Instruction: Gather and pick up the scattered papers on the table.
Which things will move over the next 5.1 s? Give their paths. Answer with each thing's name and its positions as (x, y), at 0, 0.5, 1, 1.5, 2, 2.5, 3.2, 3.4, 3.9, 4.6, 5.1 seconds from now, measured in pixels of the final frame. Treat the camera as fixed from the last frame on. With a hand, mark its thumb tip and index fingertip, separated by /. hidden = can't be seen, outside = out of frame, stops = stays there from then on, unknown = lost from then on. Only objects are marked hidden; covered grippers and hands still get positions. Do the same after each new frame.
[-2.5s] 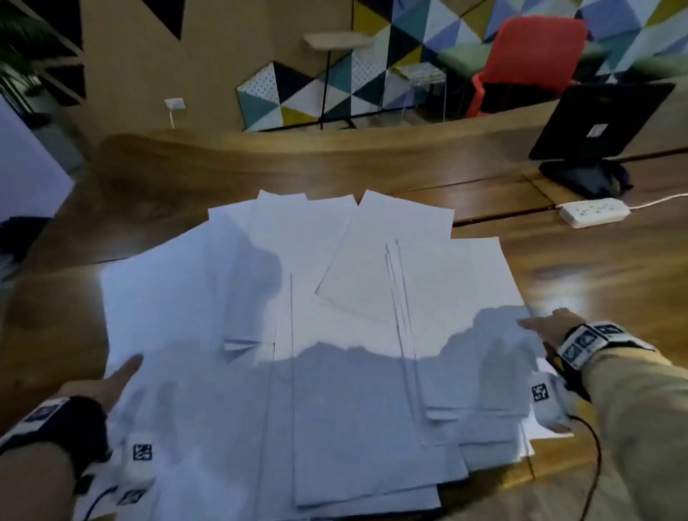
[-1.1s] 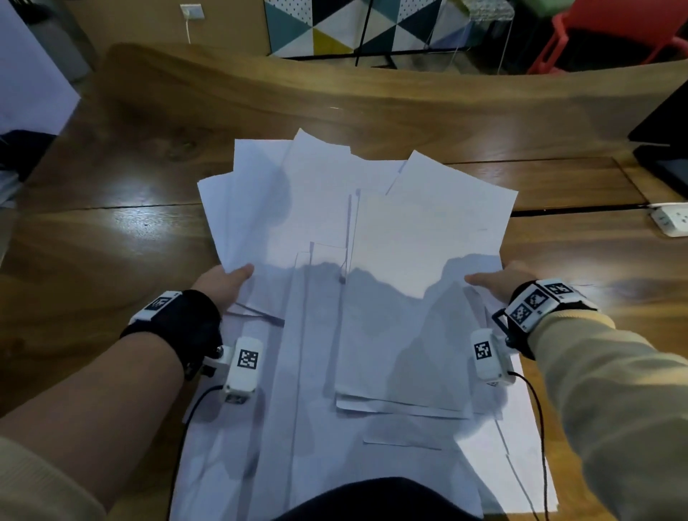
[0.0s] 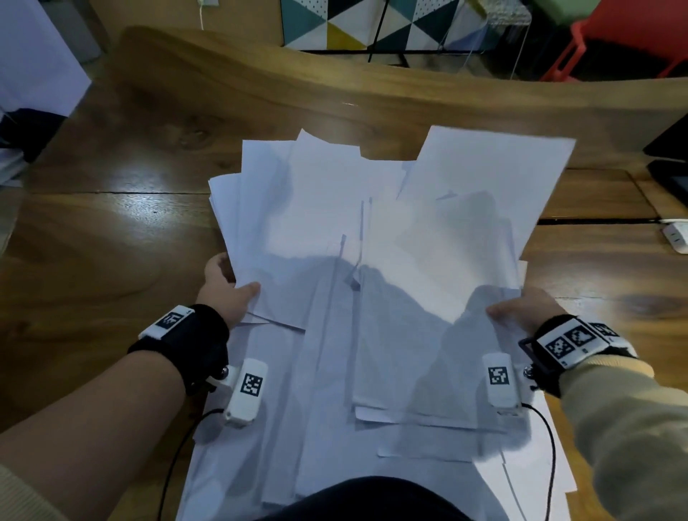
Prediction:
stack of white papers: (371, 322) (375, 316) (369, 307) (367, 296) (395, 287) (356, 313) (351, 324) (356, 326) (358, 326) (351, 326) (359, 323)
left hand: (256, 282)/(225, 257) (264, 274)/(241, 264) (262, 296)/(259, 284) (264, 301)/(267, 286) (265, 302)/(269, 286) (255, 269)/(266, 294) (285, 297)/(276, 292) (285, 300)/(277, 293) (278, 306)/(278, 295) stops
right hand: (481, 315)/(494, 307) (497, 299)/(507, 296) (468, 265)/(484, 261) (473, 268)/(488, 257) (562, 233)/(588, 228) (456, 268)/(475, 256) (473, 283)/(518, 290) (490, 304)/(522, 312) (476, 318)/(489, 310) (464, 310)/(474, 296) (537, 273)/(544, 268)

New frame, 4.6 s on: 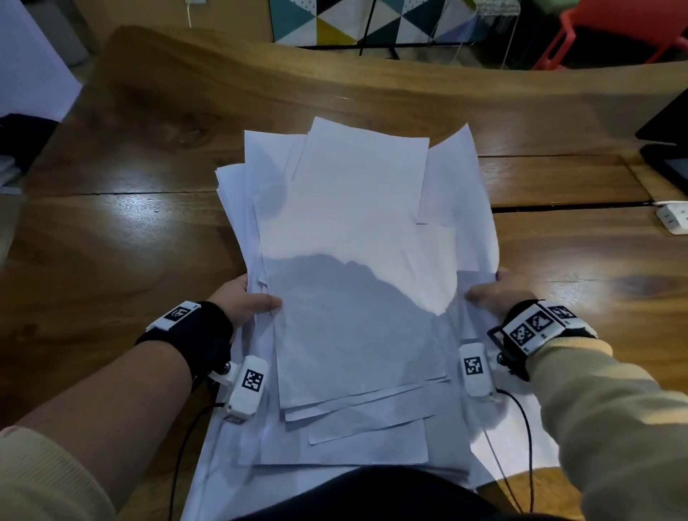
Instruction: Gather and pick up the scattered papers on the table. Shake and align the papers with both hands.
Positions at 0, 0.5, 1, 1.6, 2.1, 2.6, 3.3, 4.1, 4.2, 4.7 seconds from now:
stack of white papers: (357, 317) (364, 313) (360, 308) (348, 311) (348, 312) (356, 322) (367, 316) (383, 244) (387, 233) (389, 318)
left hand: (281, 304)/(282, 289) (282, 302)/(283, 287) (283, 304)/(283, 291) (292, 278)/(286, 281) (285, 302)/(286, 285) (287, 300)/(277, 292) (335, 317)/(318, 297) (303, 303)/(284, 306) (307, 294)/(291, 289) (315, 320)/(308, 263)
right hand: (467, 297)/(477, 283) (537, 257)/(544, 253) (613, 121)/(632, 130) (445, 249)/(460, 245) (453, 284)/(460, 282) (451, 276)/(452, 296) (422, 310)/(430, 296) (461, 289)/(446, 289) (455, 280)/(460, 293) (459, 329)/(467, 319)

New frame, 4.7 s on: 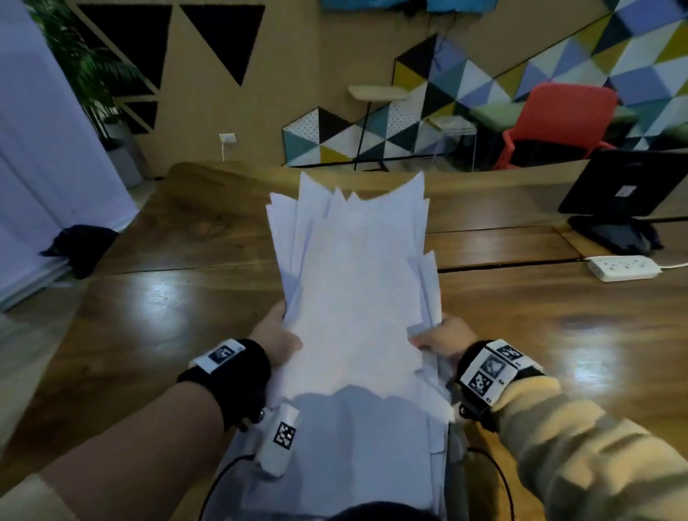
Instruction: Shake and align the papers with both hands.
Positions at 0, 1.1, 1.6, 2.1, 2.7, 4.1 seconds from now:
stack of white papers: (355, 338) (381, 175) (369, 188) (375, 160) (379, 170) (373, 264)
left hand: (299, 340)/(296, 302) (331, 250)/(314, 253) (323, 253)/(305, 246) (317, 238)/(300, 247) (301, 240)/(282, 242) (332, 313)/(301, 316)
right hand: (408, 345)/(413, 337) (447, 232)/(471, 195) (423, 236)/(435, 219) (435, 225)/(451, 212) (471, 222)/(469, 204) (523, 129)/(545, 88)

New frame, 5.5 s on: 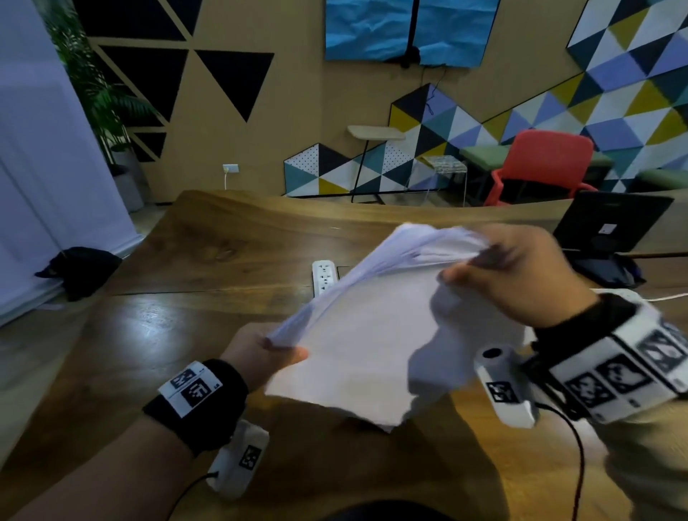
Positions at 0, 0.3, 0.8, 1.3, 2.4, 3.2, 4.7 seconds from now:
stack of white papers: (392, 328) (404, 311) (376, 362) (376, 371) (378, 368) (381, 355) (368, 371)
left hand: (309, 349)/(302, 349) (288, 334)/(289, 310) (296, 359)/(288, 359) (298, 366)/(275, 323) (282, 335)/(273, 346) (306, 347)/(293, 339) (296, 366)/(277, 349)
right hand: (437, 272)/(441, 264) (507, 278)/(508, 261) (446, 359)/(465, 346) (470, 389)/(467, 346) (489, 339)/(493, 330) (500, 304)/(489, 326) (463, 383)/(474, 352)

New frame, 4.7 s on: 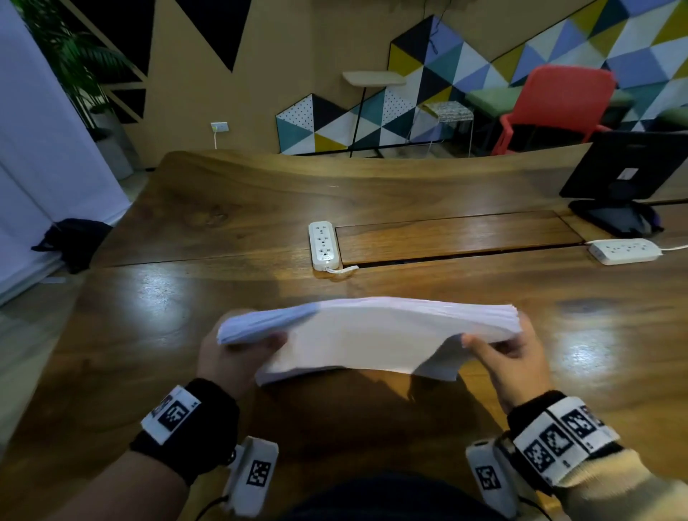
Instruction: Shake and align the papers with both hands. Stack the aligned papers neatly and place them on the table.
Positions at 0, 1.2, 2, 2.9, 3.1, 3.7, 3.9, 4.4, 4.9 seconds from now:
stack of white papers: (368, 338) (387, 294) (378, 308) (395, 306) (389, 319) (390, 294) (393, 253) (386, 308) (367, 339)
left hand: (290, 337)/(271, 318) (314, 250)/(306, 233) (290, 252)/(295, 251) (361, 275)/(335, 269) (390, 288)/(369, 283) (264, 296)/(255, 290) (252, 273)/(253, 266) (268, 322)/(268, 326) (257, 312)/(257, 302)
right hand: (470, 348)/(482, 313) (462, 243)/(463, 236) (467, 265)/(491, 249) (486, 211)/(512, 173) (405, 270)/(391, 260) (512, 245)/(505, 247) (525, 237)/(528, 240) (504, 303)/(510, 275) (485, 296)/(498, 301)

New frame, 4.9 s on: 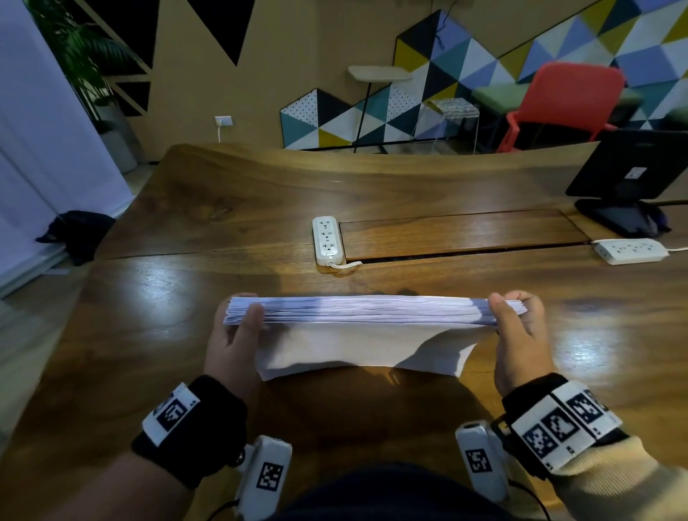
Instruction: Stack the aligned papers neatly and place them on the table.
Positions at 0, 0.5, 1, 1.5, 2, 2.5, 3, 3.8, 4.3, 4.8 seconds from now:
stack of white papers: (371, 333) (368, 321) (363, 322) (361, 318) (379, 318) (381, 327) (390, 308) (393, 281) (390, 292) (386, 282)
left hand: (262, 304)/(262, 295) (264, 286)/(264, 287) (264, 294)/(266, 288) (262, 286)/(265, 285) (284, 309)/(278, 301) (284, 327)/(282, 320) (325, 302)/(322, 291) (314, 248)/(320, 226) (296, 226)/(302, 233) (320, 272)/(311, 248)
right hand: (491, 292)/(504, 297) (477, 282)/(495, 280) (474, 294)/(468, 293) (456, 293)/(462, 297) (487, 303)/(489, 280) (481, 312)/(498, 273) (433, 276)/(424, 272) (484, 248)/(503, 235) (503, 237)/(514, 234) (495, 227)/(507, 217)

